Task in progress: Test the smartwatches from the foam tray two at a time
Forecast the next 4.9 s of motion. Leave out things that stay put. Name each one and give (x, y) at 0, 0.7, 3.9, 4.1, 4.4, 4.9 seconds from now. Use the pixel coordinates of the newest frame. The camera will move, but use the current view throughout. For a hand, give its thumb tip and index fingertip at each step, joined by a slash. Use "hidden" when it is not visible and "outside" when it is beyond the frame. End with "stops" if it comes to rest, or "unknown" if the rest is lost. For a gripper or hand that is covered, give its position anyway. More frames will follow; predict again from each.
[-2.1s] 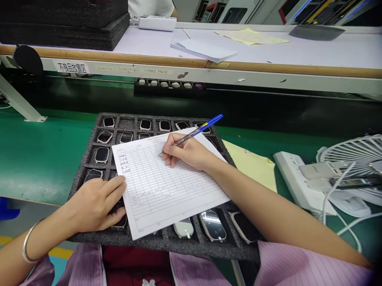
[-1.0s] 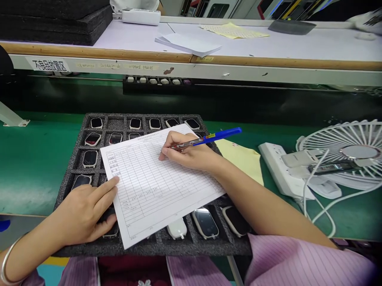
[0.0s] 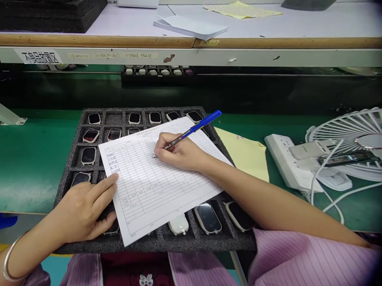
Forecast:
blue ballpoint pen: (189, 133) (247, 111) (95, 16) stops
white printed paper form: (162, 179) (166, 179) outside stops
right hand: (154, 152)/(164, 154) (186, 114)/(183, 113) (115, 11)/outside (114, 3)/outside (134, 129)/(117, 124) (145, 118)/(141, 118)

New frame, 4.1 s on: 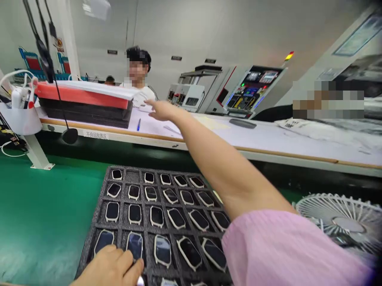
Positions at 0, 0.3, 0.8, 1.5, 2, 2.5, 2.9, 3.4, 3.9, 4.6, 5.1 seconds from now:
left hand: (145, 281)/(141, 264) (149, 267)/(149, 251) (140, 165)/(133, 164) (158, 181)/(150, 177) (160, 172)/(153, 172) (158, 179)/(154, 171) (162, 182)/(158, 170) (164, 182)/(160, 170) stops
right hand: (150, 119)/(143, 105) (166, 195)/(151, 187) (163, 181)/(158, 180) (167, 183)/(168, 179) (166, 176)/(164, 173) (171, 180)/(162, 172) (178, 183)/(166, 172) (182, 183)/(167, 172) stops

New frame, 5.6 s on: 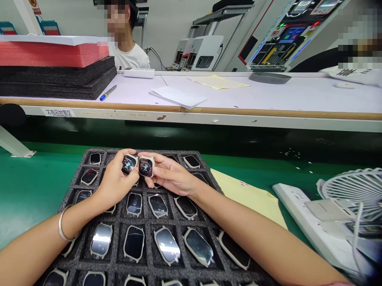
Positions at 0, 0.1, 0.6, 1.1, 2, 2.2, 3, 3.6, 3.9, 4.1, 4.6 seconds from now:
silver strapless smartwatch: (129, 164) (129, 165) (129, 164) (130, 164) (129, 161) (129, 162) (135, 163) (135, 164) (135, 162) (136, 162) (137, 165)
silver strapless smartwatch: (146, 167) (146, 167) (146, 168) (146, 167) (145, 161) (149, 160) (149, 162) stops
left hand: (138, 167)/(135, 154) (138, 167)/(135, 154) (137, 167)/(135, 154) (137, 167)/(135, 153) (137, 158)/(134, 154) (131, 152)/(133, 152) (137, 165)/(136, 155) (139, 165)/(137, 155) (140, 164)/(137, 154) (140, 169)/(137, 154) (136, 161)/(139, 155)
right hand: (153, 170)/(139, 156) (153, 170)/(139, 157) (153, 170)/(139, 157) (153, 170)/(139, 157) (149, 159)/(141, 151) (151, 156)/(145, 152) (148, 166)/(144, 155) (149, 169)/(143, 155) (149, 168)/(144, 154) (149, 170)/(146, 152) (149, 161)/(145, 155)

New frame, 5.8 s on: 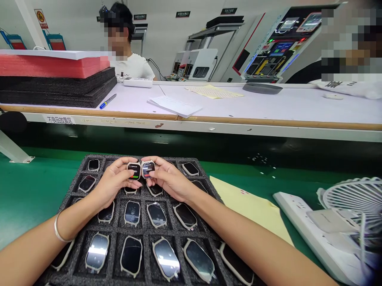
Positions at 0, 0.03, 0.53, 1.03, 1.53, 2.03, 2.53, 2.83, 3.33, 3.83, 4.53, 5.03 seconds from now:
silver strapless smartwatch: (134, 170) (134, 170) (130, 168) (126, 166) (128, 171) (129, 169) (132, 167) stops
silver strapless smartwatch: (148, 169) (148, 169) (149, 163) (169, 217) (153, 171) (152, 171) (150, 169) stops
right hand: (147, 173)/(142, 162) (147, 174)/(142, 162) (147, 172)/(144, 152) (160, 236)/(157, 208) (151, 169)/(148, 162) (155, 160)/(148, 161) (151, 178)/(147, 161) (152, 182)/(145, 160) (152, 180)/(146, 160) (151, 179)/(146, 161) (149, 178)/(145, 161) (148, 177)/(145, 160)

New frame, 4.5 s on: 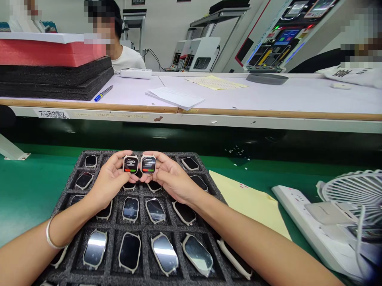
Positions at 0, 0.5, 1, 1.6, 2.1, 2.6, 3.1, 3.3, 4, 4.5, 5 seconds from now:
silver strapless smartwatch: (131, 164) (130, 164) (134, 167) (134, 168) (127, 158) (116, 43) hidden hidden outside (120, 71) (126, 159)
silver strapless smartwatch: (148, 164) (148, 164) (151, 165) (151, 166) (147, 161) (167, 47) hidden hidden hidden (166, 67) (145, 160)
left hand: (134, 174)/(132, 154) (138, 170)/(132, 154) (135, 170)/(135, 156) (133, 171)/(135, 158) (126, 159)/(128, 148) (132, 71)/outside unknown
right hand: (147, 174)/(143, 156) (146, 173)/(142, 155) (146, 169)/(144, 157) (149, 175)/(145, 157) (149, 154)/(142, 151) (193, 5)/(160, 7) unknown

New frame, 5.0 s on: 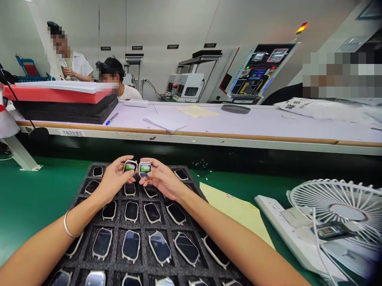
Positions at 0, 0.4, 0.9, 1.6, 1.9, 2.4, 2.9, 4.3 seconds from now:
silver strapless smartwatch: (130, 167) (133, 169) (133, 171) (129, 171) (132, 171) (133, 171) (133, 172) (135, 174)
left hand: (137, 171)/(133, 157) (137, 174)/(134, 159) (136, 172)/(135, 162) (129, 170)/(130, 161) (135, 174)/(133, 161) (137, 178)/(135, 162) (138, 178)/(134, 162) (135, 176)/(136, 166)

